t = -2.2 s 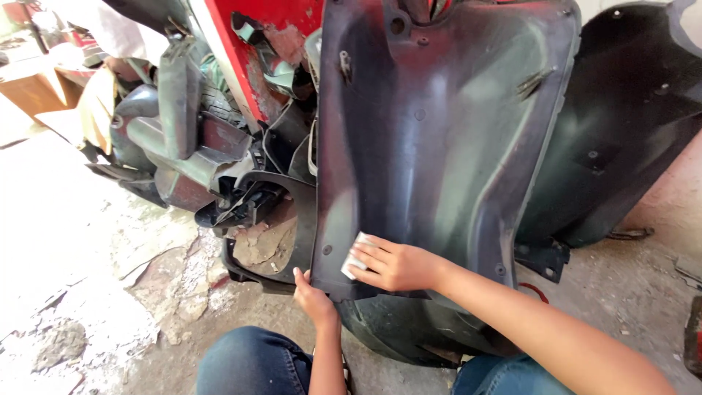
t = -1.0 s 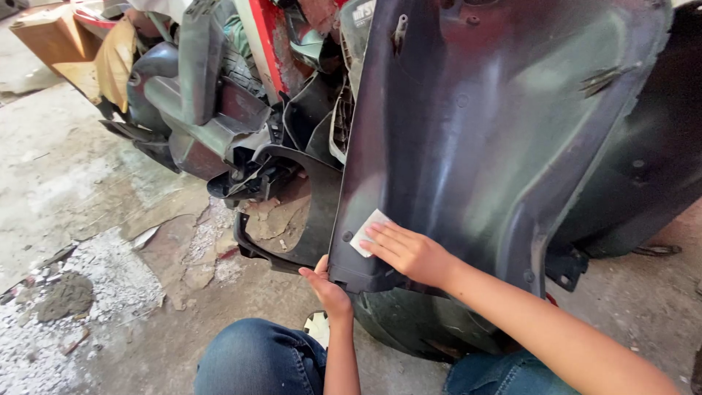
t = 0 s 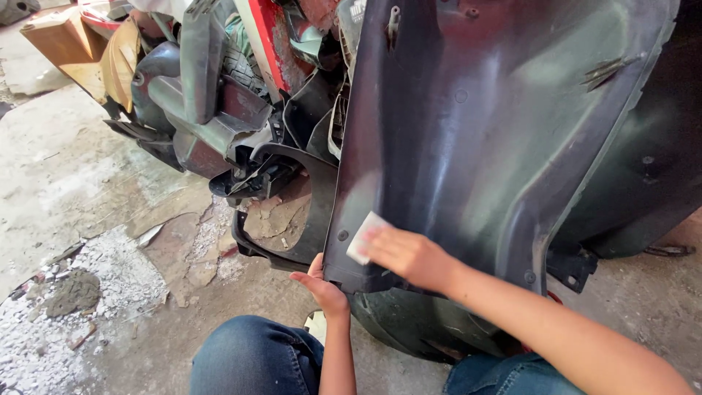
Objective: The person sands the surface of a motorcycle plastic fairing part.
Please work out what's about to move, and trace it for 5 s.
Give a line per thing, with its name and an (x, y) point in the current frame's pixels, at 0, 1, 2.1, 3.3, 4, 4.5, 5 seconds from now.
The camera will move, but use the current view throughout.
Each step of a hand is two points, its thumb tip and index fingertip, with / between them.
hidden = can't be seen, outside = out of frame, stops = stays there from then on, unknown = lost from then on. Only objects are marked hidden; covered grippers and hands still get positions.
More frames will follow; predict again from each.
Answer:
small white sandpaper piece: (369, 238) (368, 238) (361, 241) (341, 265) (353, 251) (362, 261) (377, 238)
right hand: (381, 264)/(363, 254) (381, 261)/(357, 252) (374, 256)/(351, 249) (358, 274)/(338, 267) (367, 272)/(344, 266) (378, 274)/(354, 267) (392, 260)/(370, 251)

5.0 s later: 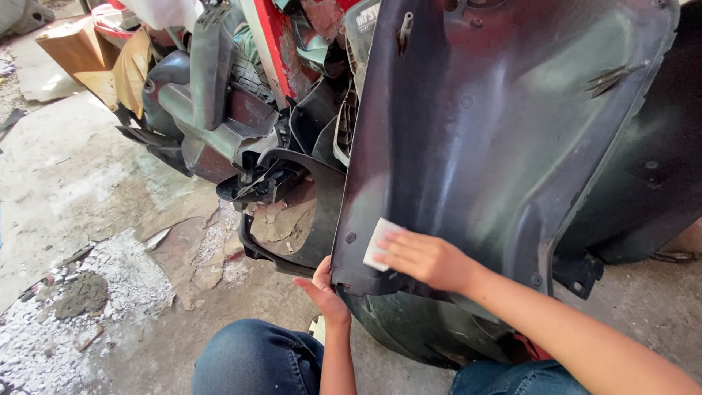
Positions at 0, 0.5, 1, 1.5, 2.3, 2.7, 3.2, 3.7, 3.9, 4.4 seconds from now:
small white sandpaper piece: (383, 245) (374, 251) (379, 203) (354, 235) (358, 238) (379, 224) (375, 232) (374, 237) (379, 214) (364, 222)
left hand: (297, 281)/(331, 255) (318, 263)/(347, 256) (324, 261)/(346, 262) (325, 260)/(347, 264) (323, 263)/(343, 260) (319, 263)/(341, 259) (321, 263)/(343, 260) stops
right hand: (398, 267)/(376, 257) (391, 263)/(367, 256) (390, 226)/(367, 214) (368, 244)/(350, 242) (373, 251)/(351, 244) (390, 247)/(371, 237) (393, 249)/(373, 236) (392, 253)/(371, 241) (388, 238)/(370, 224) (373, 242)/(361, 225)

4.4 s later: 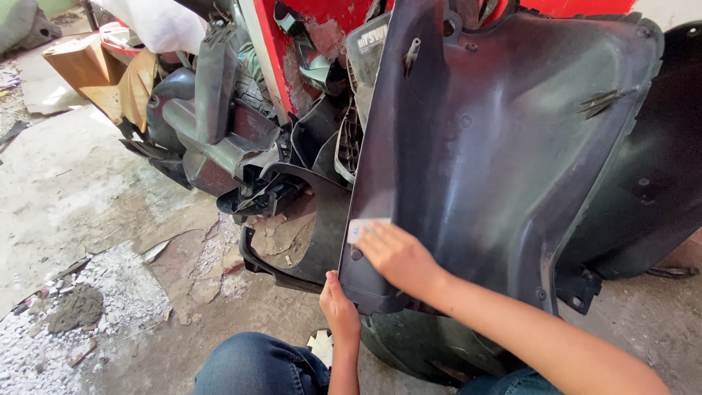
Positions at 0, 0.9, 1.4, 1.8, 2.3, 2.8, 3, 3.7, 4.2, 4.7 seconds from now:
small white sandpaper piece: (367, 232) (372, 232) (377, 223) (368, 248) (381, 267) (376, 265) (385, 224) (386, 227) (395, 195) (389, 173)
left hand: (328, 275)/(348, 275) (328, 274)/(342, 269) (329, 274)/(343, 269) (322, 278)/(341, 268) (323, 277)/(344, 269) (323, 274)/(336, 268) stops
right hand: (376, 252)/(365, 235) (387, 249)/(369, 237) (379, 243)/(371, 224) (379, 266)/(371, 254) (394, 284)/(376, 275) (386, 279)/(372, 269) (392, 246)/(377, 236) (400, 239)/(379, 231) (404, 217)/(389, 206) (395, 197)/(380, 187)

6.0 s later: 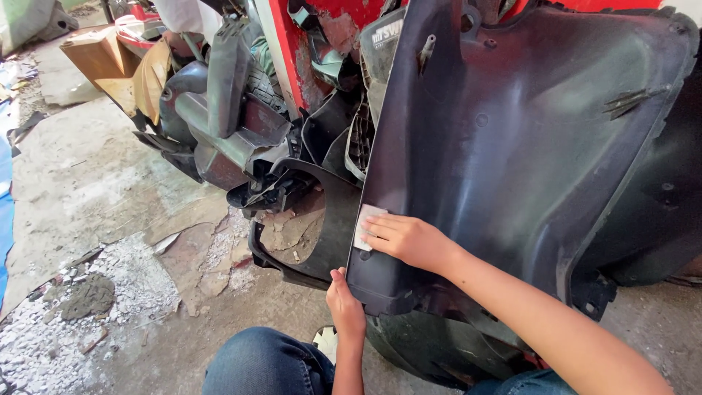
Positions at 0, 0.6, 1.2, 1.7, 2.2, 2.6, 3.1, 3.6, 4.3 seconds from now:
small white sandpaper piece: (371, 227) (376, 220) (376, 229) (402, 183) (391, 190) (384, 193) (381, 187) (394, 169) (384, 189)
right hand: (383, 237)/(371, 231) (387, 235)/(369, 221) (389, 242)/(372, 228) (410, 204)/(390, 186) (404, 205)/(385, 190) (400, 200)/(382, 189) (398, 196)/(376, 187) (405, 185)/(384, 171) (400, 195)/(380, 183)

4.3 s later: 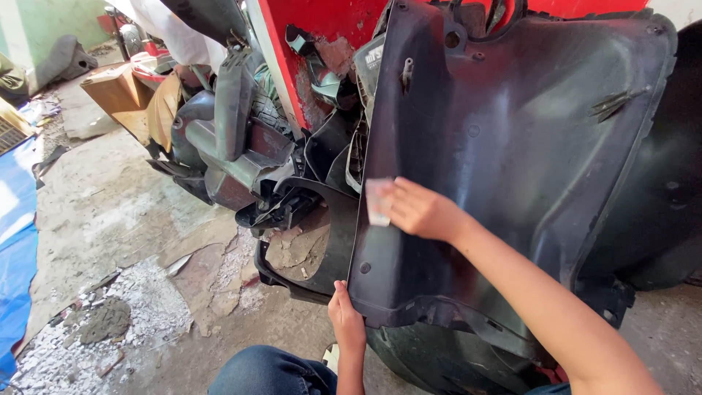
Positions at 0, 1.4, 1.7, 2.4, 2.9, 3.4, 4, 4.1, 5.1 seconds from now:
small white sandpaper piece: (380, 202) (377, 213) (384, 172) (382, 176) (379, 198) (376, 205) (382, 170) (386, 139) (380, 149)
left hand: (336, 284)/(345, 279) (346, 285)/(360, 289) (348, 283)/(361, 299) (348, 284)/(362, 296) (347, 283)/(360, 295) (347, 284)/(361, 291) stops
right hand: (395, 207)/(376, 197) (394, 216)/(377, 210) (396, 186)/(379, 174) (394, 190)/(374, 179) (395, 205)/(376, 192) (391, 218)/(370, 206) (394, 180)/(375, 170) (396, 163)/(377, 149) (394, 157)/(375, 147)

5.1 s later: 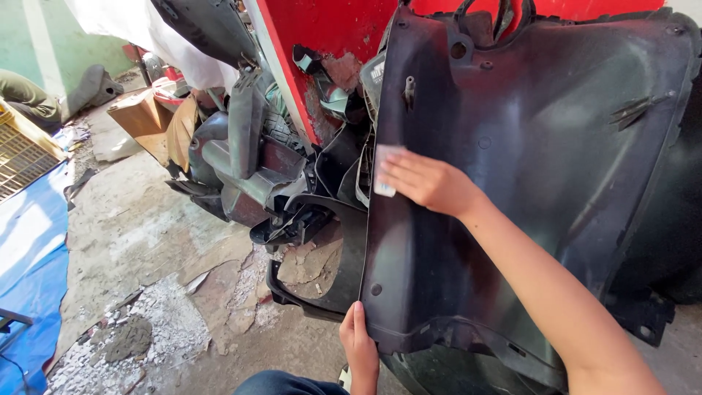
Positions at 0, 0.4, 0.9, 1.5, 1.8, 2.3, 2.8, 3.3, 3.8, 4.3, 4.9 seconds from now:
small white sandpaper piece: (388, 170) (391, 147) (390, 160) (389, 169) (397, 135) (397, 130) (395, 137) (393, 218) (393, 205) (400, 192) (388, 214)
left hand: (356, 304)/(370, 311) (357, 305)/(373, 310) (354, 305)/(368, 309) (353, 304)/(368, 314) (355, 304)/(370, 312) (353, 305)/(367, 310) (355, 304)/(368, 312) (346, 308)/(357, 301) (346, 308)/(359, 302) (349, 309)/(364, 305) (352, 305)/(368, 310)
right hand: (403, 178)/(383, 168) (405, 157)/(386, 145) (403, 170)/(385, 159) (405, 176)/(387, 167) (411, 151)/(392, 138) (409, 147)/(390, 132) (407, 157)/(389, 140) (408, 225)/(391, 216) (412, 207)/(391, 199) (418, 202)/(396, 193) (407, 223)/(386, 210)

